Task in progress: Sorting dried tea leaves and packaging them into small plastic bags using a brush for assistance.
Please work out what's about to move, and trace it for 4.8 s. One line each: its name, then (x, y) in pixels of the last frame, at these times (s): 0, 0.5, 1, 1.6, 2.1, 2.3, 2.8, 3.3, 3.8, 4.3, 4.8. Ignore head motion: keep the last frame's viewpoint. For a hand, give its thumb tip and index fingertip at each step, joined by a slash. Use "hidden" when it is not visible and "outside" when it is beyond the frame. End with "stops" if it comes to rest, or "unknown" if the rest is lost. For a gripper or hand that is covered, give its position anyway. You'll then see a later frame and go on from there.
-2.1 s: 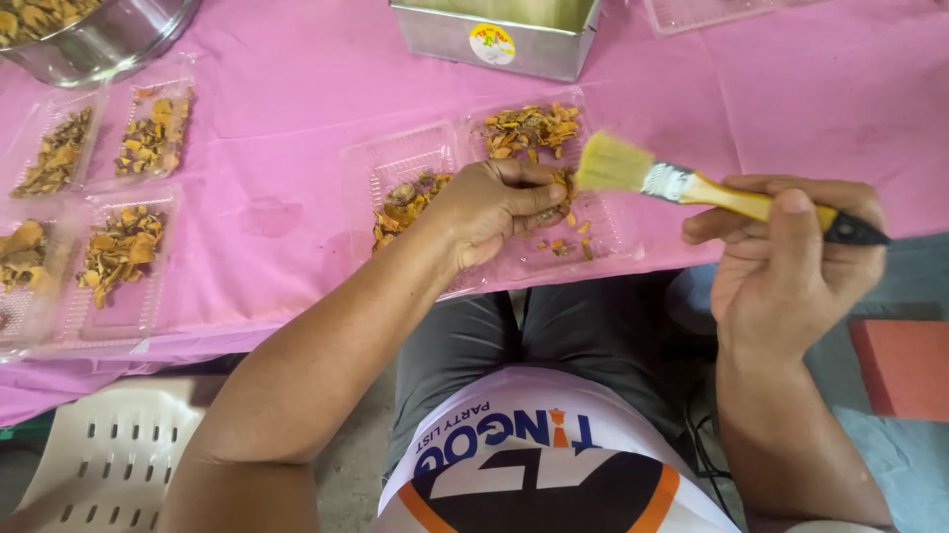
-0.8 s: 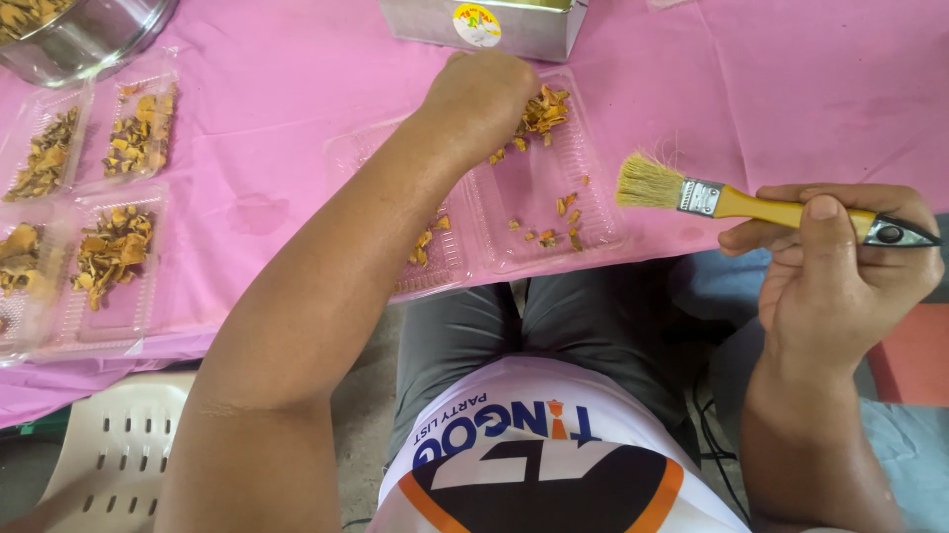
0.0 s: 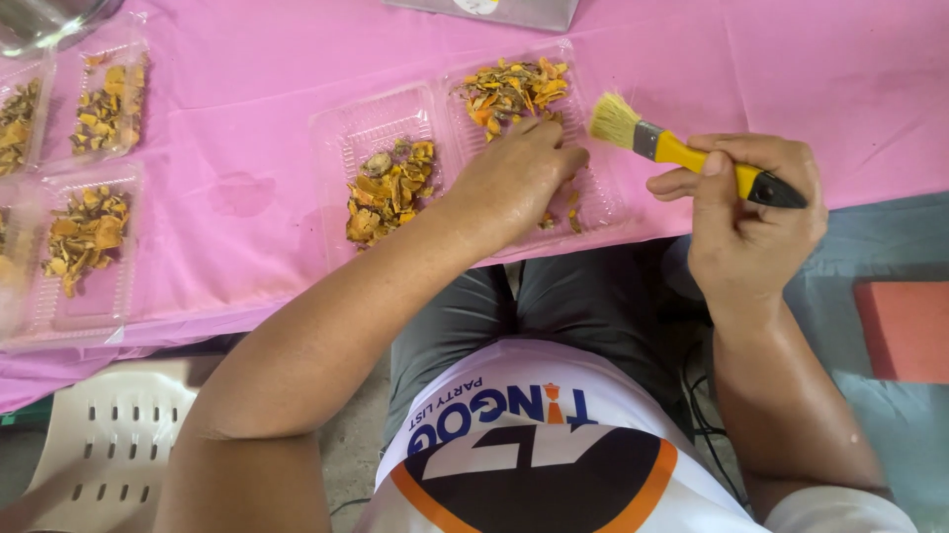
yellow-handled paintbrush: (691, 155) (676, 162) (669, 167) (665, 168) (669, 172) (665, 172) (667, 170) (665, 175) (656, 175) (648, 178) (648, 178)
small bunch of dried orange bits: (560, 218) (560, 218) (560, 218) (547, 228) (549, 218) (532, 221) (541, 226) (537, 239) (523, 244) (493, 258) (505, 254)
left hand: (552, 209)/(559, 190) (548, 211)/(539, 208) (529, 204)/(541, 209) (525, 228)/(547, 231) (536, 238)/(524, 238) (481, 226)/(469, 242) (512, 228)/(542, 216) (482, 235)/(506, 251) (520, 253)/(492, 271) (496, 267)/(464, 233) (469, 261)/(471, 266)
right hand: (719, 153)/(716, 152) (697, 161)/(694, 158) (690, 167)/(684, 167) (685, 170)/(682, 167) (688, 170)/(685, 169) (683, 171)/(680, 171) (687, 169)/(683, 171) (686, 175)/(684, 174) (678, 174)/(675, 174) (667, 180)/(665, 175) (668, 181)/(663, 177)

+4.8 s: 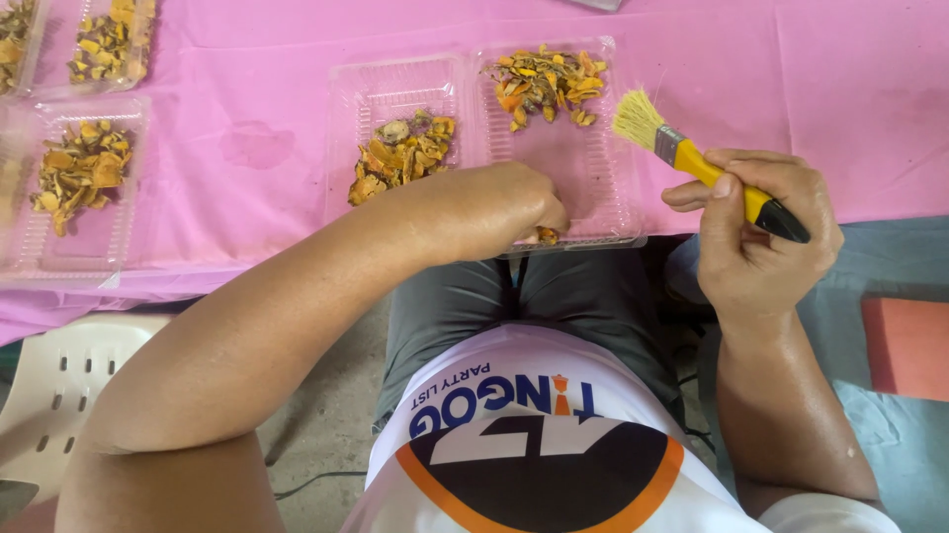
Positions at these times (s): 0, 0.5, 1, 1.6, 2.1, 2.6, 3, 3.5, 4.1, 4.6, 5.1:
yellow-handled paintbrush: (707, 169) (706, 170) (721, 160) (699, 184) (752, 190) (756, 193) (757, 192) (770, 196) (770, 194) (731, 206) (790, 211)
small bunch of dried orange bits: (546, 234) (554, 242) (552, 194) (546, 126) (538, 45) hidden hidden hidden hidden hidden hidden
left hand: (503, 238)/(509, 242) (540, 245)/(529, 228) (538, 195)/(551, 220) (554, 113)/(552, 102) (521, 32)/(543, 38) (476, 62)/(514, 22) (531, 212)/(520, 185) (515, 168)/(536, 185) (549, 161)/(563, 177) (560, 51)/(569, 63) (468, 21)/(490, 1)
right hand: (728, 174)/(723, 169) (728, 173)/(723, 168) (749, 164)/(751, 160) (754, 190)/(746, 183) (798, 185)/(787, 186) (801, 186)/(789, 189) (803, 188)/(798, 185) (819, 192)/(805, 184) (821, 192)/(811, 191) (779, 202)/(769, 199) (843, 208)/(831, 206)

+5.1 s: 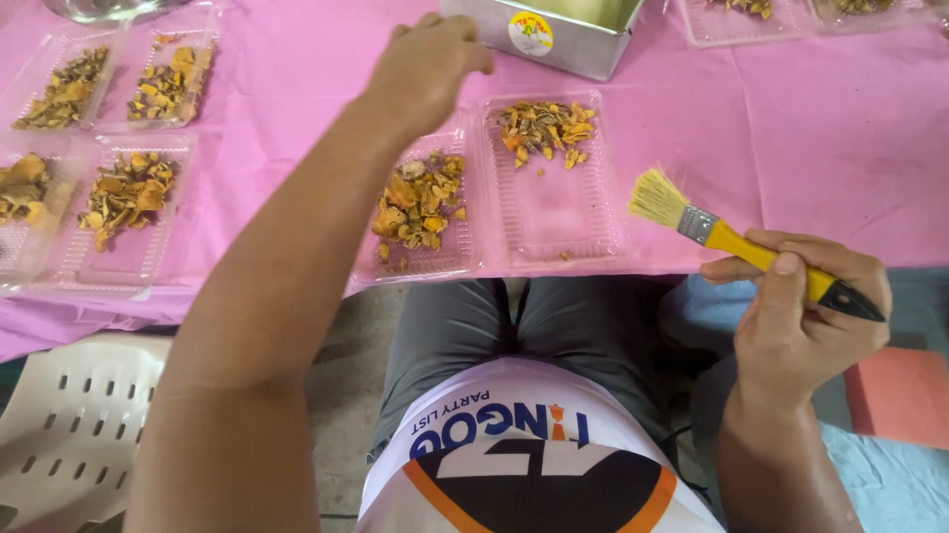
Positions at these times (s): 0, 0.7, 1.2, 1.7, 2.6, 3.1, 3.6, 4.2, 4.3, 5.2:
yellow-handled paintbrush: (747, 250) (732, 254) (780, 261) (777, 262) (809, 245) (677, 193) (576, 124) (496, 132) (479, 143) (479, 143)
clear clamshell tray of dried pieces: (483, 187) (466, 206) (468, 195) (504, 191) (555, 177) (558, 163) (540, 152) stops
left hand: (477, 83)/(496, 68) (328, 224)/(345, 151) (339, 245)/(365, 203) (401, 225)/(403, 192) (524, 232)/(529, 260) (528, 227)/(545, 232) (501, 249)/(466, 186) (448, 230)/(422, 176) (451, 230)/(425, 176) (425, 29)/outside
right hand: (789, 248)/(781, 247) (798, 244)/(786, 243) (840, 253)/(832, 252) (838, 257)/(829, 255) (891, 254)/(854, 249) (753, 197)/(756, 190) (655, 171)/(654, 162) (655, 184)/(546, 163) (633, 181)/(548, 136) outside

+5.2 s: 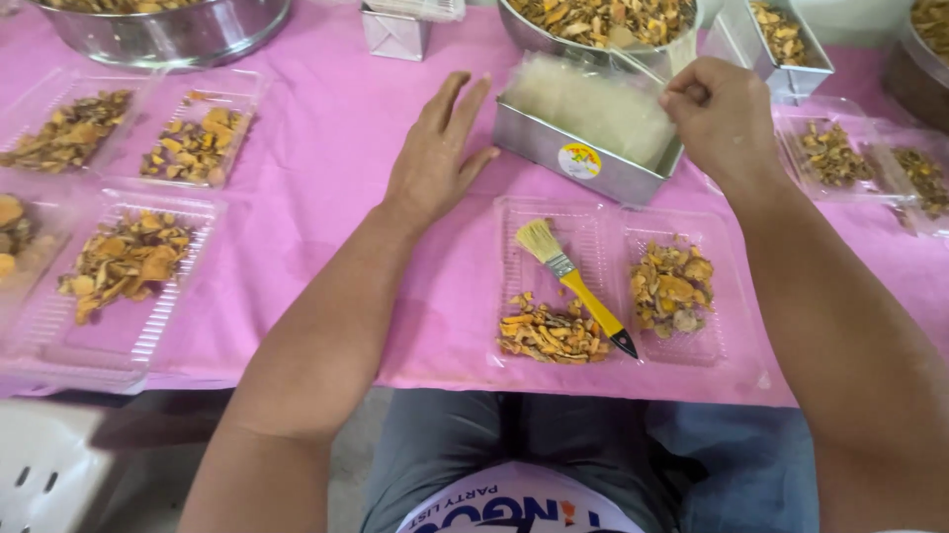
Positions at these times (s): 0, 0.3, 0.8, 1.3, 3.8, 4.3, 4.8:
yellow-handled paintbrush: (575, 284) (575, 284) (575, 284) (575, 284) (663, 242) (740, 292) (728, 295)
small clear plastic bag: (675, 62) (668, 66) (509, 122) (499, 119) hidden (514, 159) (513, 165)
left hand: (494, 148)/(484, 80) (547, 181)/(505, 84) (492, 141)/(501, 79) (546, 215)/(479, 31) unknown
right hand: (669, 98)/(667, 104) (746, 35)/(751, 23) (579, 152)/(580, 145) (558, 120)/(557, 99) (685, 261)/(659, 225) (761, 300)/(742, 272) (588, 233)/(584, 236)

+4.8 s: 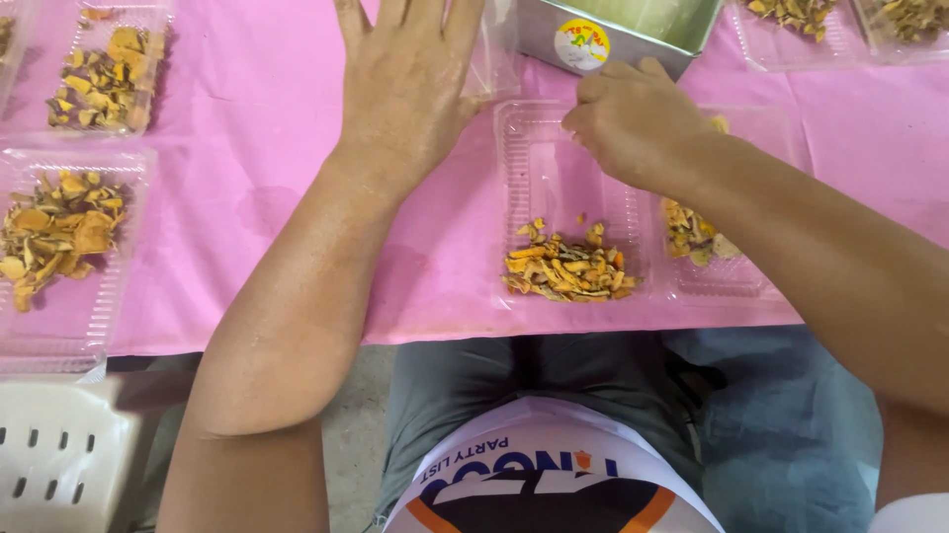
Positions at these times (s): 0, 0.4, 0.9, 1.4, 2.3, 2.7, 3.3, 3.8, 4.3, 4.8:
yellow-handled paintbrush: (781, 203) (767, 211) (747, 222) stops
small clear plastic bag: (494, 56) (534, 68) (529, 72) (522, 77) (502, 74) (585, 25) (626, 100) (505, 157) (500, 166) (495, 155)
left hand: (486, 101)/outside (520, 127)/outside unknown
right hand: (595, 138)/(591, 143) (592, 70)/(582, 71) unknown

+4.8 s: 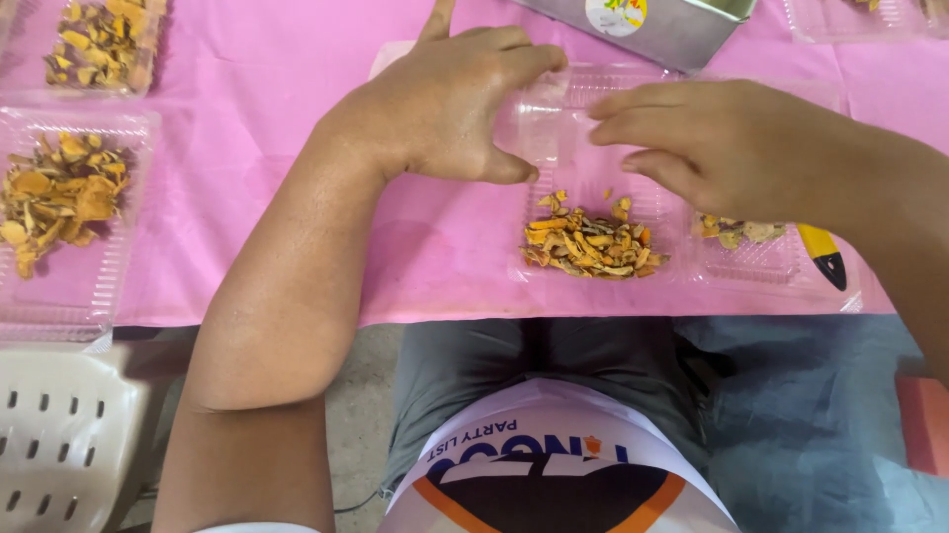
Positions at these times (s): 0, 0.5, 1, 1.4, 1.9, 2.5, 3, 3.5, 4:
small clear plastic bag: (519, 121) (537, 122) (541, 126) (550, 128) (569, 128) (576, 96) (579, 63) (562, 20) (540, 67)
handful of dried orange slices: hidden (607, 226) (616, 178) (628, 150) (616, 105) (595, 98) hidden hidden hidden
left hand: (525, 184)/(559, 68) (528, 202)/(574, 59) (534, 194)/(571, 59) (549, 194)/(586, 61) (582, 183)/(602, 73) (606, 145)/(610, 17) (621, 122)/outside (574, 75)/outside (551, 130)/outside
right hand: (631, 170)/(590, 144) (623, 243)/(579, 215) (626, 198)/(600, 172) (639, 162)/(617, 138) (610, 123)/(602, 85) (613, 79)/(599, 48) (651, 45)/(627, 30) (641, 84)/(622, 67) (591, 200)/(541, 164)

